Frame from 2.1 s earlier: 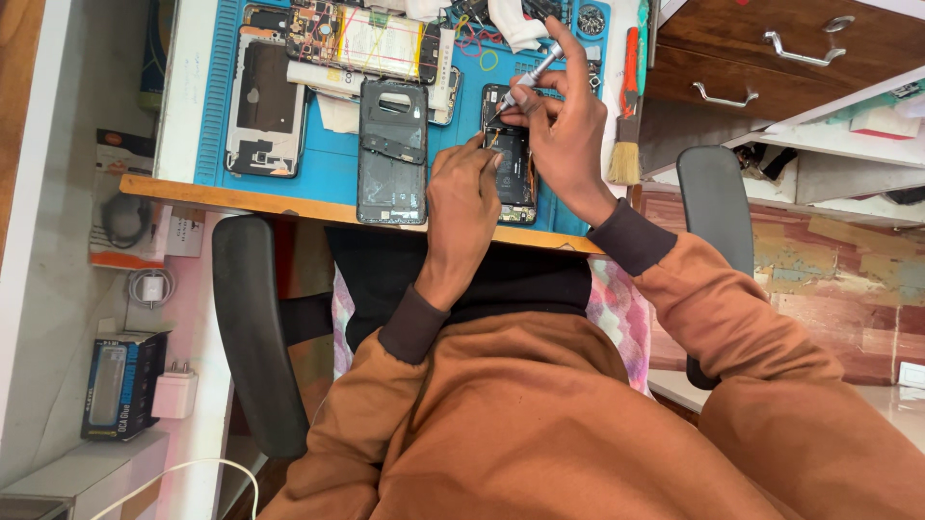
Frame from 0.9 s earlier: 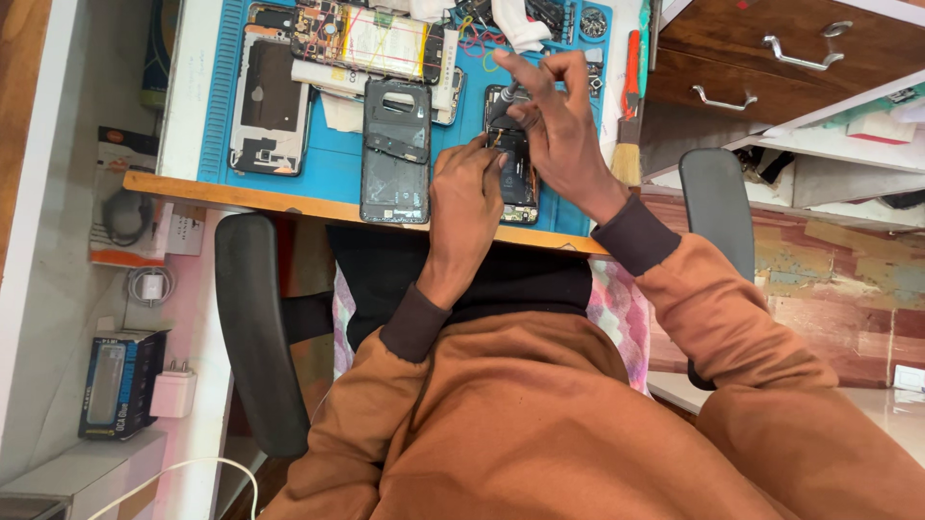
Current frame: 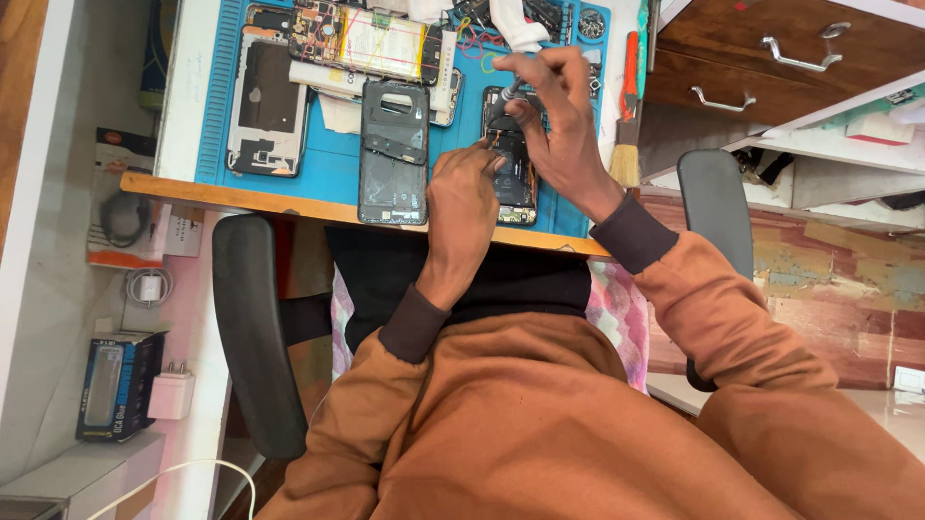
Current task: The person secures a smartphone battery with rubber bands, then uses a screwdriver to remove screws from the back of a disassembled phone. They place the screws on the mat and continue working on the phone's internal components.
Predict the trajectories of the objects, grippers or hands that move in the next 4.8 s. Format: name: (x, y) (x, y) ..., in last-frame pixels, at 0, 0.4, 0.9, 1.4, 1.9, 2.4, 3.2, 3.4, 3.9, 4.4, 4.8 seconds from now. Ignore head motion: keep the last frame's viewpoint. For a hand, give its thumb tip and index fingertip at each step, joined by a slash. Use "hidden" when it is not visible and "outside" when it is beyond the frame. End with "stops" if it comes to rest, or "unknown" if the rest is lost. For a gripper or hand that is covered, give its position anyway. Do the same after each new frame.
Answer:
silver precision screwdriver: (509, 95) (500, 92) (529, 87) (542, 114) (539, 117) (563, 95) (546, 104) (546, 104) (543, 108) (550, 103) (552, 104)
right hand: (505, 98)/(500, 60) (504, 98)/(492, 53) (521, 93)/(551, 31) (535, 121)/(576, 53) (533, 123)/(571, 56) (563, 94)/(609, 34) (545, 111)/(572, 48) (539, 119)/(563, 53) (534, 123)/(541, 65) (536, 103)/(579, 50) (533, 101)/(580, 52)

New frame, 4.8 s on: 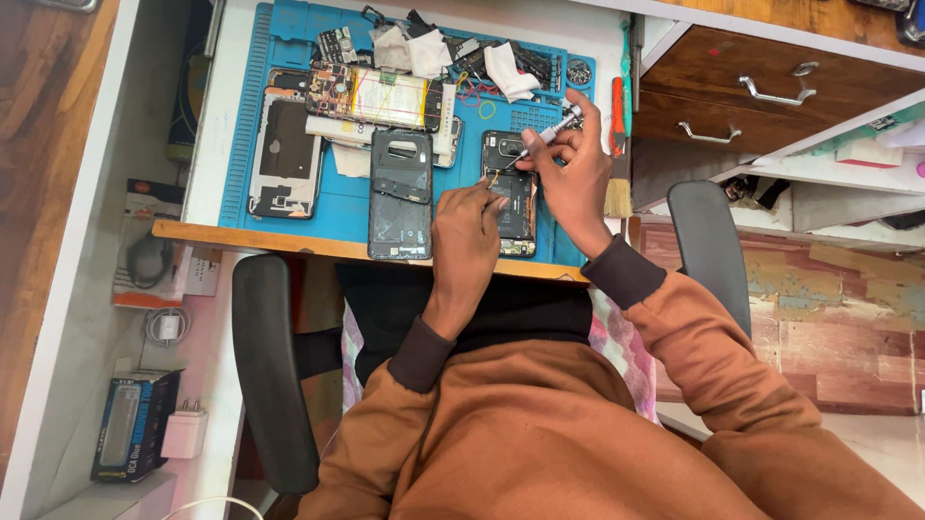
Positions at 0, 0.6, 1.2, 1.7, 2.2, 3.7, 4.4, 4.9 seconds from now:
silver precision screwdriver: (545, 137) (547, 135) (539, 134) (526, 138) (520, 143) (524, 140) (543, 140) (539, 151)
right hand: (528, 135)/(568, 90) (529, 136)/(571, 90) (519, 147)/(550, 89) (528, 152)/(520, 106) (518, 154)/(511, 110) (526, 149)/(520, 101) (527, 150)/(568, 87) (525, 163)/(564, 97)

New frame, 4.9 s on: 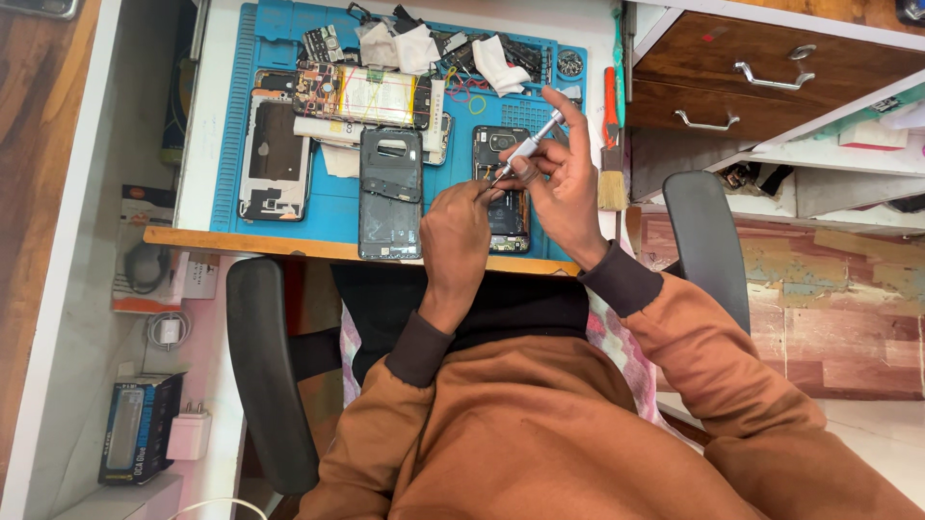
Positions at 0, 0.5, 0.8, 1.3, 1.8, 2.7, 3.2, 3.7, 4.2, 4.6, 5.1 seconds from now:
silver precision screwdriver: (526, 147) (547, 128) (574, 98) (574, 101) (572, 105) (577, 108) (571, 107) (544, 107) (550, 106) stops
left hand: (492, 189)/(486, 186) (492, 190)/(489, 188) (497, 193)/(493, 191) (500, 194)/(491, 186) (500, 193)/(490, 186) (517, 167)/(523, 142) (521, 166)/(520, 136) (528, 173)/(527, 146) (502, 146)/(495, 145) (496, 152)/(494, 156) (505, 153)/(496, 157)
right hand: (512, 160)/(550, 92) (536, 137)/(582, 74) (559, 101)/(612, 51) (558, 105)/(609, 57) (558, 110)/(608, 63) (564, 115)/(612, 69) (558, 114)/(603, 61) (554, 123)/(533, 76) (558, 116)/(546, 68) (558, 122)/(556, 59) (543, 117)/(554, 66)

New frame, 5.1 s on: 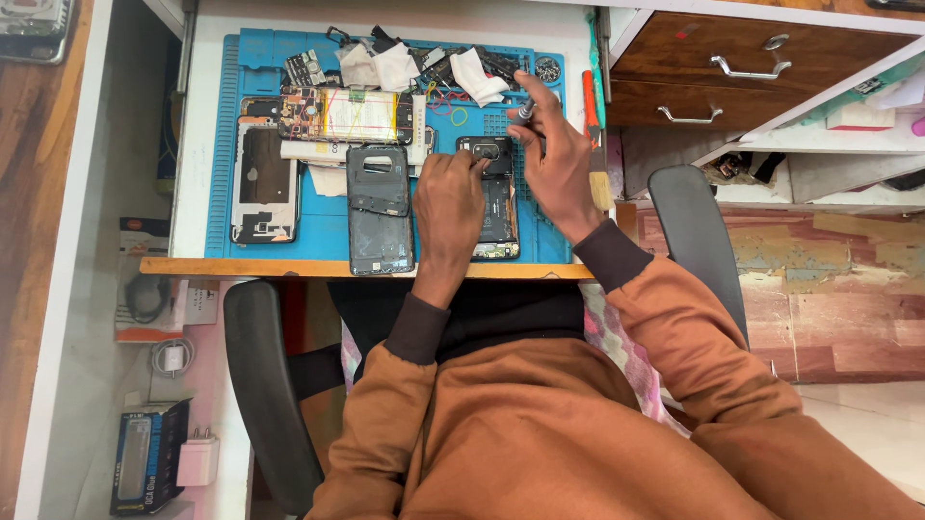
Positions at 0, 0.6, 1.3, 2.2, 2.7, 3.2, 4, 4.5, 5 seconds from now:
silver precision screwdriver: (525, 113) (512, 130) (516, 128) (496, 117) (487, 120) (478, 122) (474, 125) (474, 123) (499, 116)
left hand: (482, 161)/(474, 166) (475, 161)/(471, 166) (475, 161)/(473, 164) (450, 160)/(450, 159) (453, 176)/(457, 170) (451, 182)/(462, 166) (467, 164)/(465, 166) (469, 167)/(464, 169) (474, 168)/(463, 168)
right hand: (516, 123)/(521, 74) (499, 142)/(542, 76) (503, 139)/(545, 77) (487, 129)/(511, 68) (488, 131)/(492, 72) (477, 133)/(469, 84) (471, 134)/(458, 91) (487, 133)/(463, 88) (482, 130)/(521, 59)

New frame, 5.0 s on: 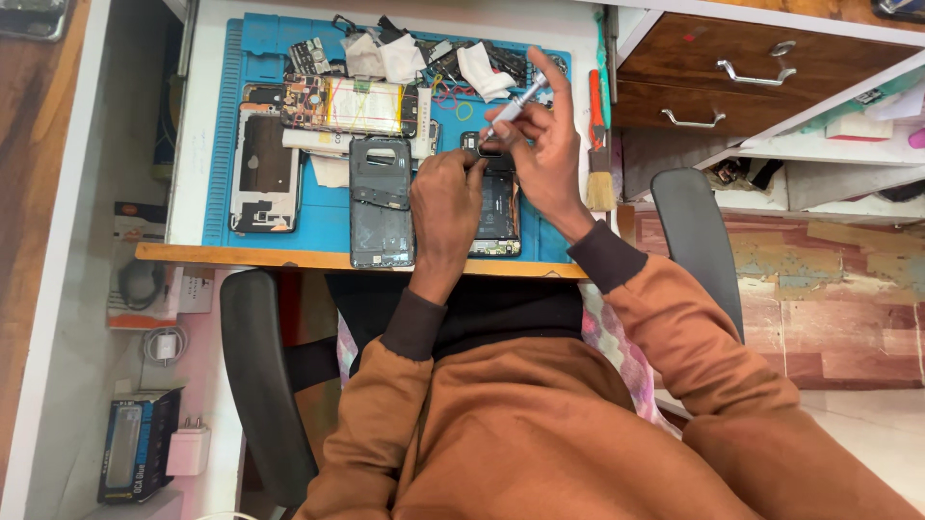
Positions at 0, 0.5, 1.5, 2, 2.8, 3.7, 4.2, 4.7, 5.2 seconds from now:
silver precision screwdriver: (510, 111) (508, 122) (547, 113) (547, 113) (546, 115) (518, 116) (521, 118) (519, 120) (525, 115)
small black speaker cover piece: (382, 196) (382, 196) (382, 196) (382, 196) (382, 196) (382, 196) (382, 196) (386, 203) (388, 215)
left hand: (482, 163)/(471, 163) (476, 164)/(469, 159) (482, 166)/(473, 169) (483, 166)/(474, 170) (483, 167)/(474, 171) (518, 224)/(517, 216) (386, 210)/(385, 201) (391, 212)/(385, 205) (374, 196)/(369, 187)
right hand: (493, 125)/(534, 54) (494, 136)/(534, 67) (534, 118)/(578, 66) (536, 120)/(575, 70) (536, 120)/(578, 67) (516, 130)/(513, 76) (527, 126)/(515, 74) (524, 128)/(514, 79) (526, 125)/(523, 72)

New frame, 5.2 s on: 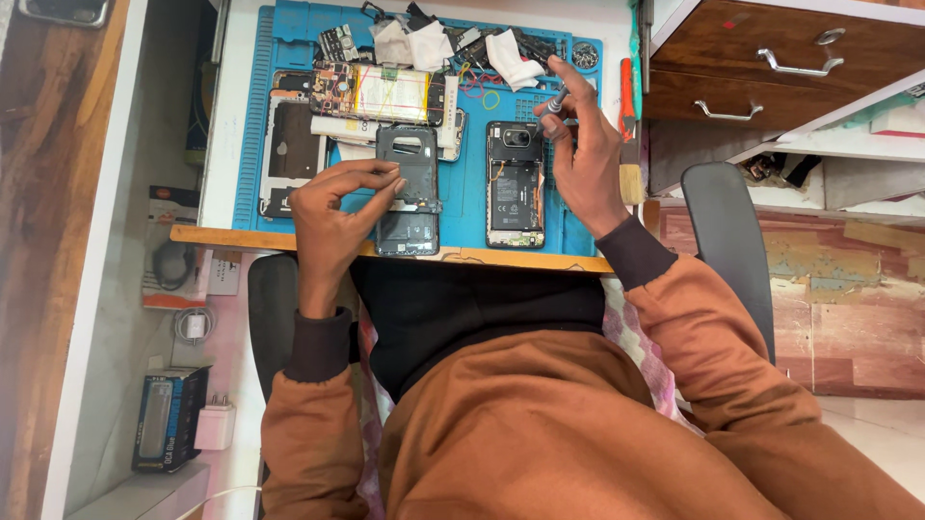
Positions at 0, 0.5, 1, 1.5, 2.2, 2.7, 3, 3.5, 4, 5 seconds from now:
silver precision screwdriver: (554, 107) (554, 115) (512, 160) (475, 200) (482, 203) (542, 212) (559, 207) (571, 222) (568, 217) (566, 202)
black smartphone with exposed battery and camera module: (515, 183) (515, 183) (515, 183) (515, 183) (515, 183) (515, 183) (515, 183) (515, 183) (515, 183) (526, 165)
small black speaker cover piece: (412, 205) (406, 207) (406, 206) (410, 207) (416, 209) (478, 208) (487, 206) (510, 237) (515, 237) (518, 218)
left hand: (398, 186)/(394, 176) (377, 202)/(383, 189) (386, 206)/(389, 192) (390, 208)/(397, 196) (382, 192)/(391, 184) (389, 208)/(394, 196) (396, 212)/(395, 197) (403, 209)/(399, 196) (483, 232)/(481, 217) (492, 224)/(502, 196)
right hand: (554, 118)/(554, 63) (539, 113)/(557, 67) (428, 214)/(446, 202) (438, 203)/(448, 209) (445, 209)/(456, 211) (516, 215)/(507, 217) (520, 217)/(525, 213) (538, 244)/(542, 235) (541, 230)/(534, 221) (541, 204)/(538, 195)

